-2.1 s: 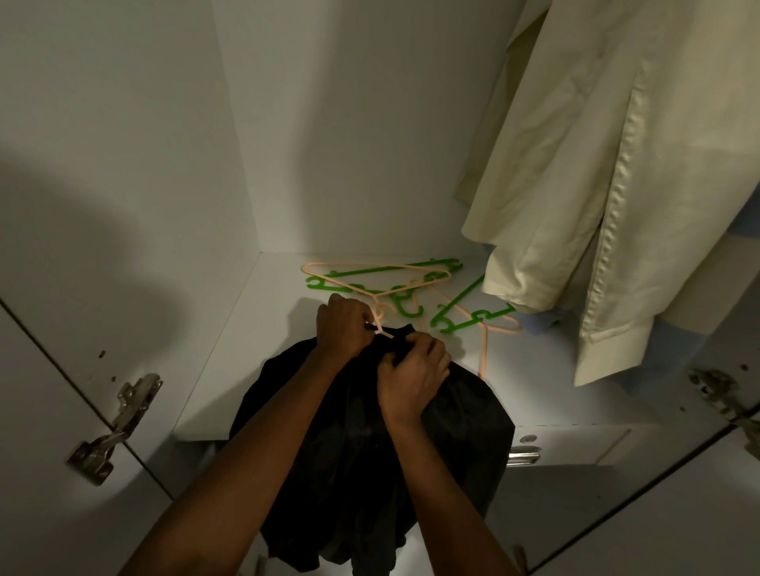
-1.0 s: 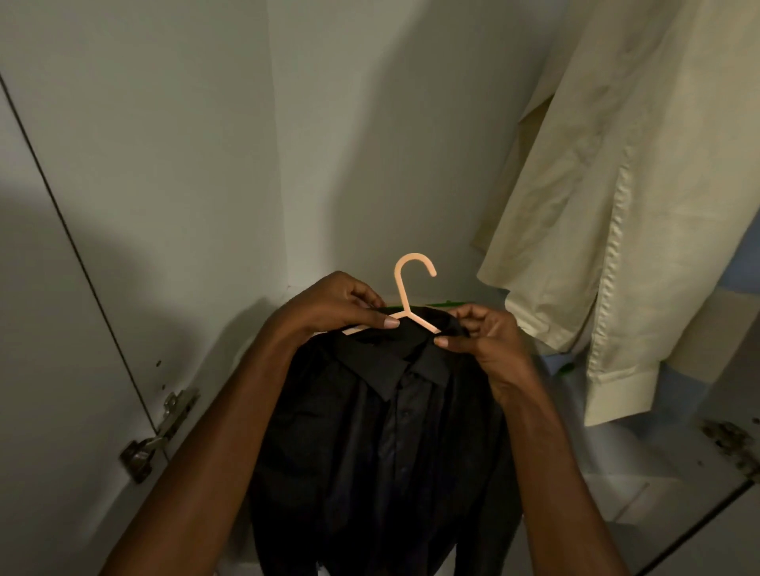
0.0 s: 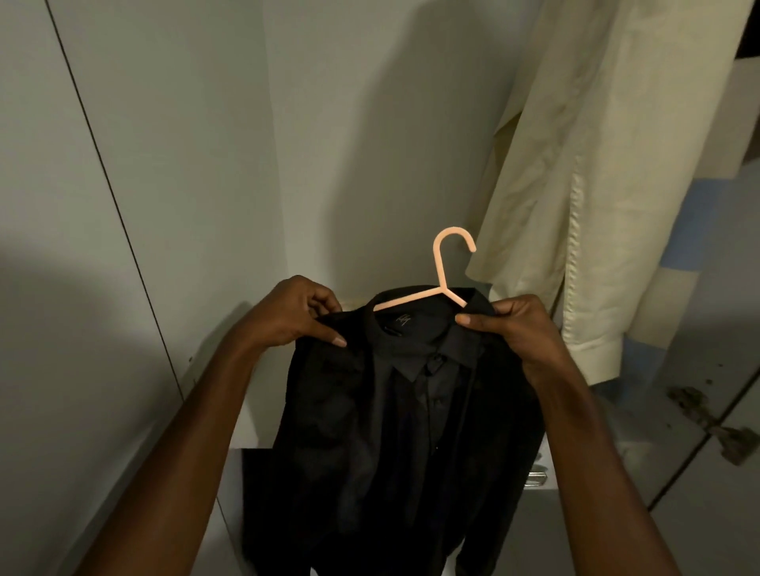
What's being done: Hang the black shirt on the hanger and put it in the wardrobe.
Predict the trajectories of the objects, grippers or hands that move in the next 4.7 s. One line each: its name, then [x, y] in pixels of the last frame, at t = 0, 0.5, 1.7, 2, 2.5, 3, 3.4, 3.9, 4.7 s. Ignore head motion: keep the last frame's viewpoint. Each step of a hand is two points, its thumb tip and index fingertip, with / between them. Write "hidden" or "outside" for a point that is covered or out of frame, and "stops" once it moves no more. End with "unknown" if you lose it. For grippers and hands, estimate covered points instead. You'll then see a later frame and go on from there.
black shirt: [398, 439] [428, 448] [478, 441] [464, 431] [446, 419] [442, 385] [458, 361] [468, 249] [522, 108]
peach plastic hanger: [443, 291] [485, 282] [516, 223] [487, 218] [490, 192] [508, 140] [474, 117] outside outside
left hand: [345, 348]/[342, 322] [340, 307]/[362, 297] [344, 299]/[351, 290] [338, 301]/[334, 291] [322, 251]/[326, 241] [314, 200]/[332, 202] [336, 229]/[345, 224] [366, 124]/[368, 124] [457, 27]/[451, 31]
right hand: [460, 328]/[464, 322] [525, 338]/[525, 339] [572, 306]/[599, 290] [561, 292]/[581, 277] [586, 288]/[574, 259] [609, 220]/[605, 196] [595, 174]/[592, 161] [662, 18]/outside outside

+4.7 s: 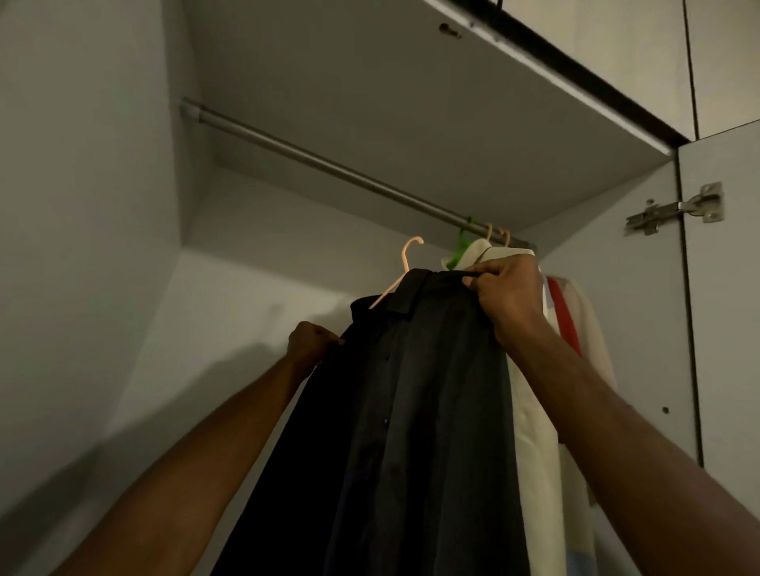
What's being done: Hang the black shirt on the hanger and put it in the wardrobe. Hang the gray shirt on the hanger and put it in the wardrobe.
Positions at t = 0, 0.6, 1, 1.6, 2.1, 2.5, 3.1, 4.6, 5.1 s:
black shirt: [398, 433] [417, 396] [425, 388] [429, 397] [419, 420] [420, 474] [441, 497] hidden hidden
peach plastic hanger: [404, 274] [411, 249] [427, 236] [427, 237] [430, 240] [446, 234] [446, 234] hidden hidden
left hand: [343, 346]/[338, 347] [377, 307]/[365, 305] [389, 296]/[382, 296] [418, 258]/[413, 251] [422, 269]/[418, 265] [369, 337]/[356, 317] [176, 543]/[166, 471] unknown
right hand: [470, 275]/[468, 269] [459, 241]/[458, 235] [479, 232]/[478, 223] [473, 240]/[469, 230] [477, 260]/[474, 259] [437, 340]/[439, 324] [315, 517]/[339, 500] unknown

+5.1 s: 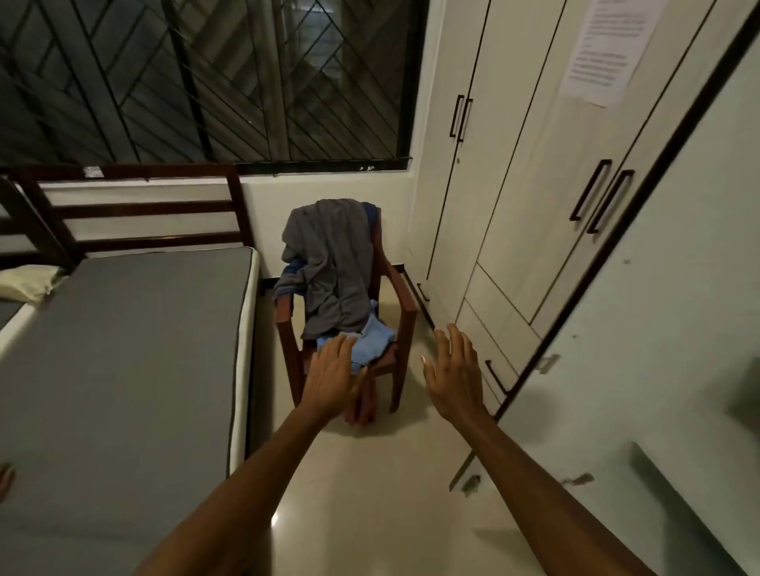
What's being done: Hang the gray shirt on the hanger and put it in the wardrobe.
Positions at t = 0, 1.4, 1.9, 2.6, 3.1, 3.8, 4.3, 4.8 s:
gray shirt: [330, 261] [330, 261] [330, 261] [329, 259] [327, 236] [345, 211] [356, 221] [347, 213]
left hand: [360, 368]/[351, 344] [333, 276]/[318, 272] [327, 234]/[314, 242] [310, 237]/[310, 236] [310, 203]/[313, 194] [332, 151]/[335, 148] [346, 145]/[349, 145] [309, 119]/[316, 117]
right hand: [423, 358]/[437, 334] [372, 273]/[379, 271] [344, 252]/[353, 248] [328, 238]/[335, 238] [342, 200]/[339, 198] [363, 184]/[370, 173] [372, 254]/[390, 239] [369, 224]/[370, 224]

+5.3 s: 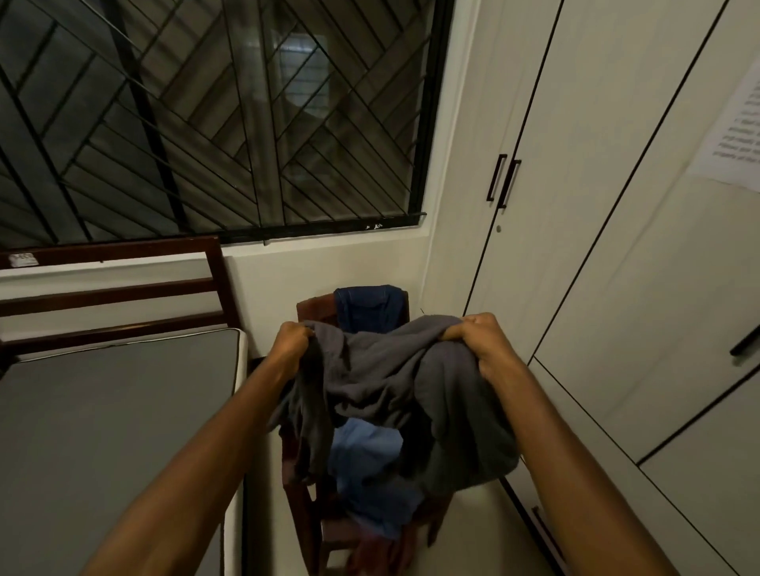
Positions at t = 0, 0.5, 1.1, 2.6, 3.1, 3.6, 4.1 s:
gray shirt: [398, 386] [417, 445] [416, 484] [372, 496] [377, 456] [356, 503] [427, 543]
left hand: [311, 339]/[319, 336] [401, 432]/[396, 364] [386, 370]/[392, 378] unknown
right hand: [443, 340]/[450, 338] [419, 355]/[420, 353] [461, 418]/[442, 424] [404, 469]/[403, 445] [493, 365]/[485, 350] [386, 465]/[383, 485] [520, 487]/[509, 469]

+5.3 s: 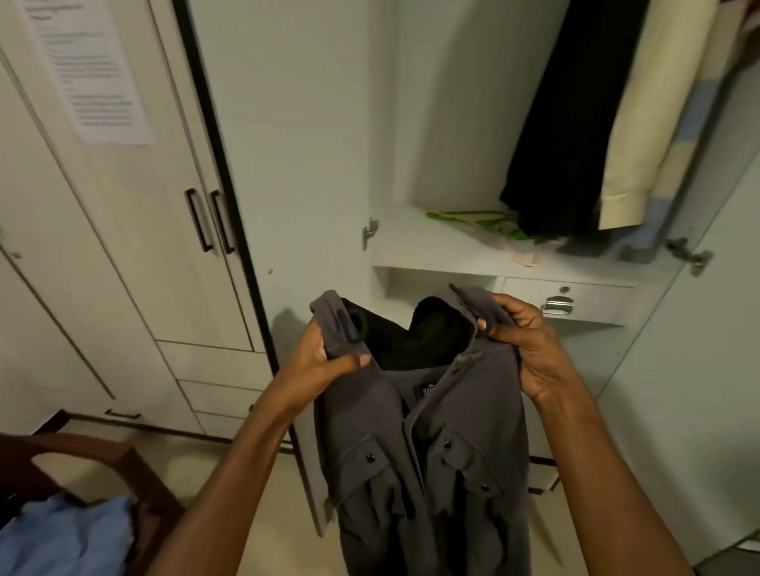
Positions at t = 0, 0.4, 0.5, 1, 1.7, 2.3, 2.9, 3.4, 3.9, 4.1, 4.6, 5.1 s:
gray shirt: [422, 445] [473, 323] [472, 300] [461, 235] [447, 278] [447, 278] [447, 276] [449, 278] [448, 273] [449, 273] [446, 279] [443, 278]
peach plastic hanger: [518, 249] [518, 249] [518, 249] [518, 249] [518, 249] [518, 249] [518, 249] [509, 234] [519, 243] [532, 244] [525, 253] [533, 245]
left hand: [372, 356]/[359, 317] [437, 285]/[433, 228] [437, 267]/[435, 208] [427, 164]/[436, 125] [417, 226]/[411, 222] [417, 234]/[410, 227] [427, 219]/[422, 228] [421, 233]/[420, 222] [430, 218]/[416, 224] [424, 227]/[416, 226] [420, 231]/[411, 217] [424, 227]/[417, 221]
right hand: [490, 329]/[484, 297] [548, 239]/[551, 220] [546, 224]/[548, 204] [529, 158]/[528, 135] [476, 223]/[482, 217] [487, 226]/[492, 215] [500, 235]/[514, 229] [507, 233]/[507, 228] [509, 235]/[508, 238] [512, 235]/[529, 234] [515, 253]/[523, 253] [518, 253]/[523, 258]

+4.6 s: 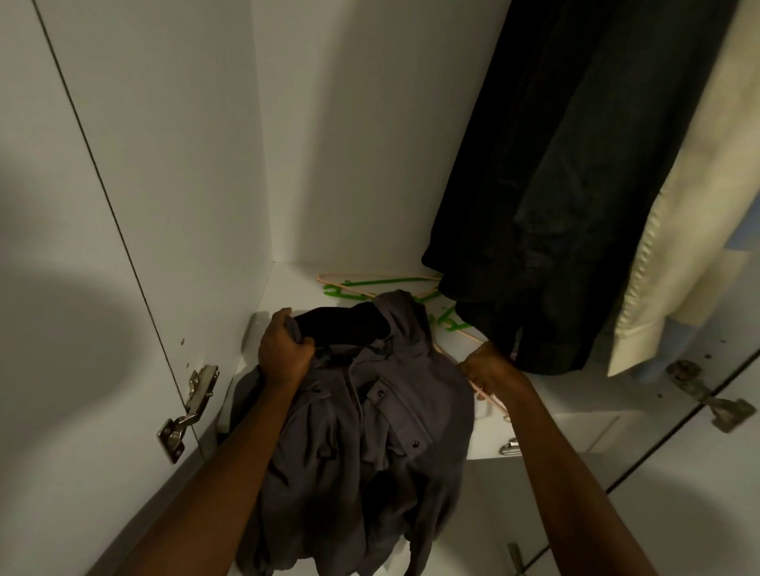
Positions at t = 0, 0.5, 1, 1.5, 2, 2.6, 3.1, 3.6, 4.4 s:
peach plastic hanger: [475, 378] [492, 382] [436, 341] [335, 333] [339, 339] [371, 236] [364, 243] [396, 231] [370, 273]
left hand: [308, 343]/[292, 318] [316, 337]/[302, 326] [310, 339]/[297, 321] [294, 336]/[311, 321] [291, 337]/[305, 325] [282, 328]/[284, 309] [291, 312]/[277, 307] [375, 347]/[361, 358] [379, 363]/[383, 352]
right hand: [459, 375]/[470, 373] [470, 393]/[478, 400] [419, 371]/[415, 376] [341, 357]/[350, 357] [353, 331]/[361, 329] [406, 201]/[387, 194] [403, 229]/[386, 225] [434, 225]/[420, 225] [400, 260]/[388, 265]

